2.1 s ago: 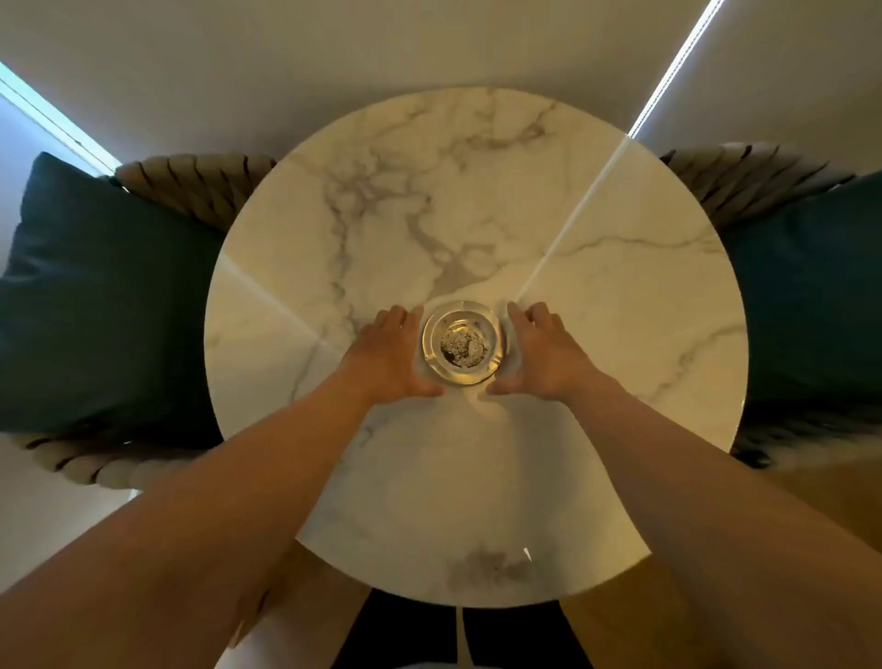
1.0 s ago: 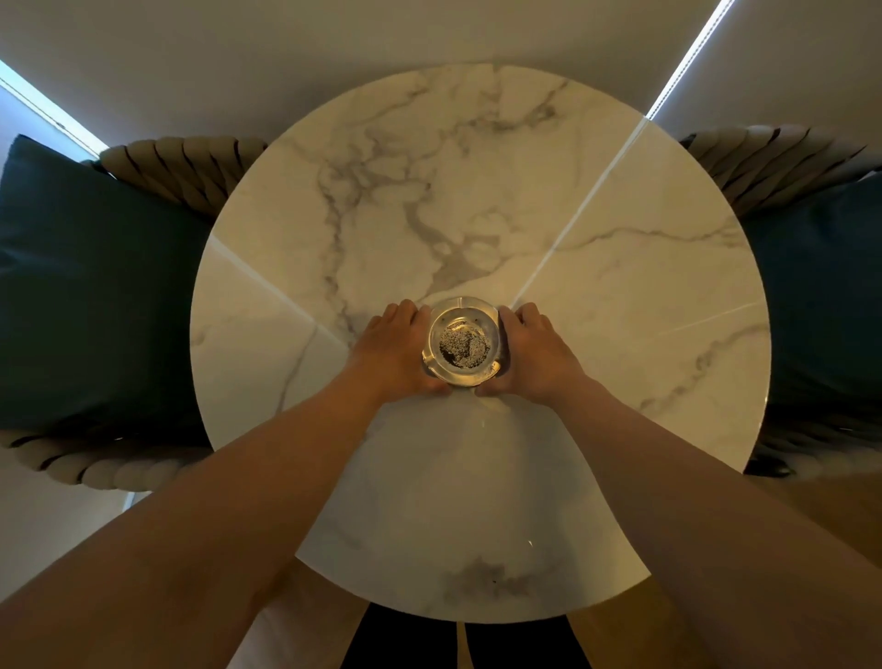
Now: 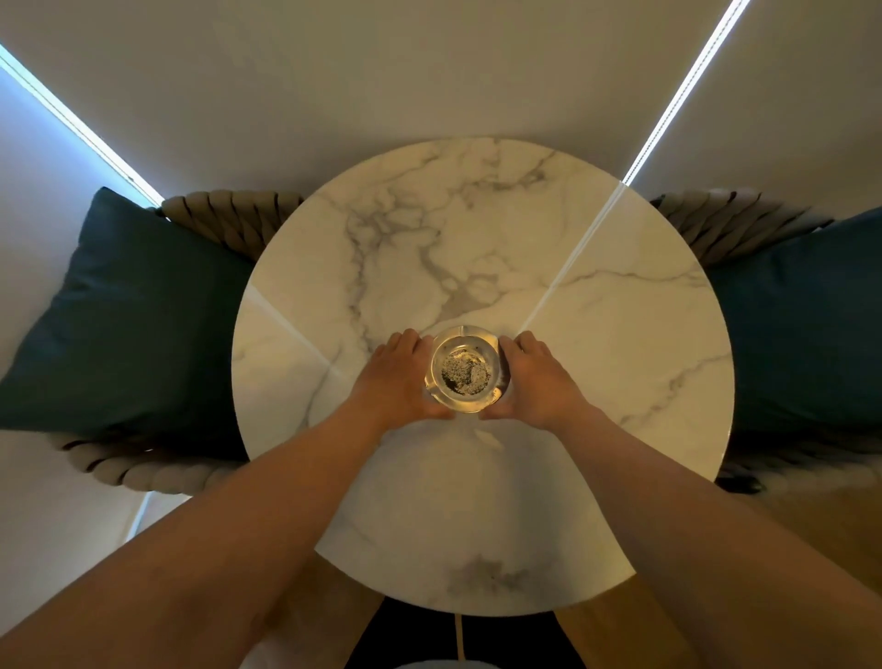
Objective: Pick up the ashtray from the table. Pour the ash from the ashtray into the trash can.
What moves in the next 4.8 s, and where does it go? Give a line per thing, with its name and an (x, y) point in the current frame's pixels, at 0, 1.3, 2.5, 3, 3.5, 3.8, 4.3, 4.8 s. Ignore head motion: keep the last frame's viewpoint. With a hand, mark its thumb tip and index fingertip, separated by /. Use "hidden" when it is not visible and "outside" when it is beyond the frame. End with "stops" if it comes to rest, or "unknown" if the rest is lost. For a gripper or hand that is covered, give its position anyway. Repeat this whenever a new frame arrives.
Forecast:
round metal ashtray: (466, 368) (472, 469) (355, 659) outside outside outside outside outside
left hand: (457, 418)/(432, 349) (466, 530)/(432, 436) outside/(308, 655) outside outside outside outside outside
right hand: (476, 423)/(497, 357) (491, 531)/(503, 438) outside/(368, 592) outside outside outside outside outside/(109, 637)

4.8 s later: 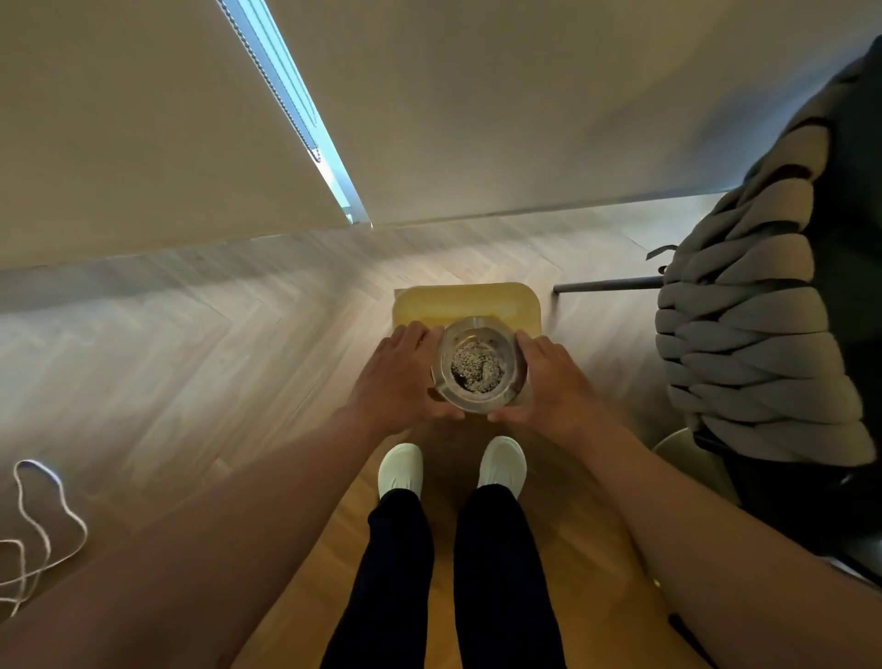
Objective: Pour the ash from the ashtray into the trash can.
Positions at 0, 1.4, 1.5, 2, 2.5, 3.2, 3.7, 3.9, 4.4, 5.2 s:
round metal ashtray: (477, 364) (469, 334) (469, 333) (479, 324) (475, 315) (470, 325) (471, 323) (471, 325) stops
left hand: (468, 416)/(440, 330) (461, 371)/(443, 306) (461, 368)/(442, 304) (450, 375)/(432, 283) stops
right hand: (484, 417)/(512, 333) (497, 316)/(497, 313) (497, 319)/(497, 316) (508, 321)/(507, 314) (500, 327)/(497, 318) (489, 346)/(488, 342) (478, 347)/(482, 347) (479, 349)/(482, 349) (484, 348)/(486, 352) (489, 349)/(491, 352)

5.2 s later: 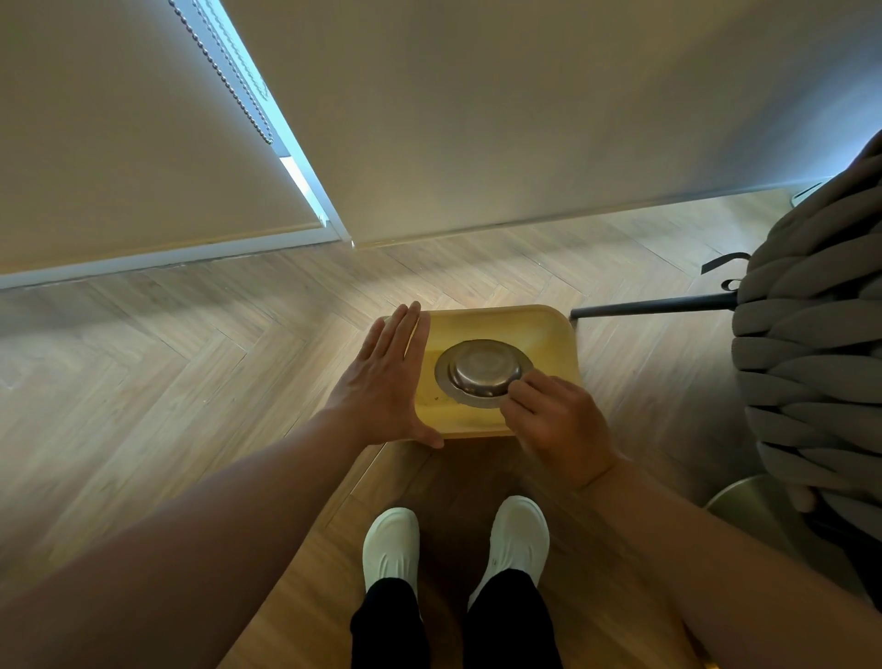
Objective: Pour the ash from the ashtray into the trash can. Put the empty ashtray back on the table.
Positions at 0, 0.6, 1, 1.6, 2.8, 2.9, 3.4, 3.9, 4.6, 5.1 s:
round metal ashtray: (484, 372) (500, 360) (495, 355) (482, 365) (483, 387) (485, 403) hidden hidden hidden hidden
left hand: (453, 444)/(426, 310) (458, 431)/(430, 315) (469, 418)/(450, 314) (467, 418)/(444, 323) (468, 467)/(429, 323) (466, 504)/(424, 329) unknown
right hand: (507, 398)/(511, 403) (533, 364)/(534, 351) (537, 361)/(542, 350) (519, 364)/(521, 335) (484, 469)/(528, 324) (485, 504)/(536, 330) unknown

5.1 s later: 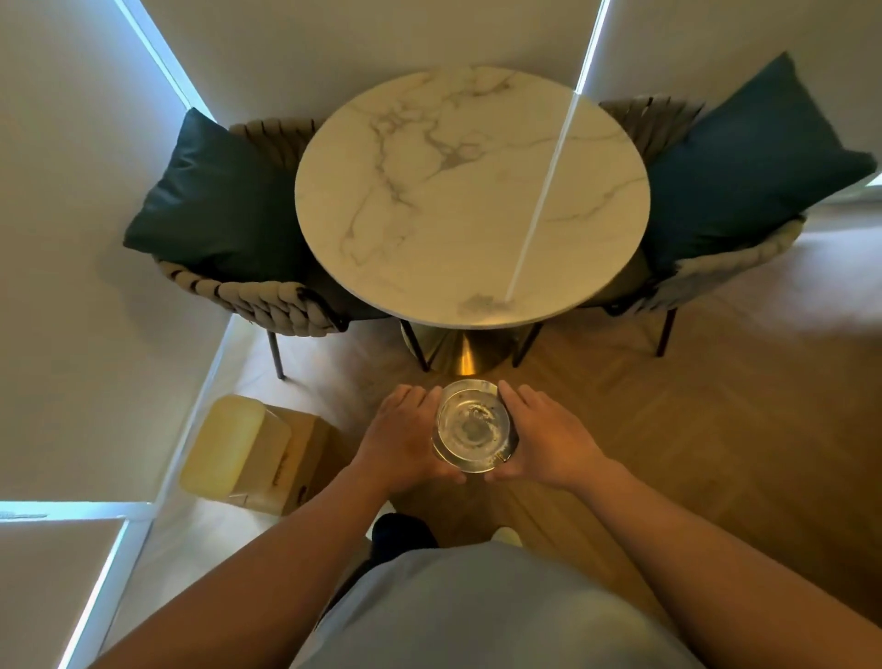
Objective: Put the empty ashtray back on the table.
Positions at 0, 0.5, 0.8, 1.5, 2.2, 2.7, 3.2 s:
round metal ashtray: (474, 425) (479, 369) (463, 324) (475, 224) (465, 174) stops
left hand: (467, 477)/(444, 393) (474, 413)/(451, 340) (456, 362)/(444, 302) (472, 253)/(454, 209) (462, 194)/(449, 164) (457, 202)/(444, 162) (456, 205)/(443, 164)
right hand: (481, 478)/(495, 378) (487, 415)/(501, 328) (468, 367)/(487, 294) (482, 253)/(493, 202) (467, 200)/(482, 159) stops

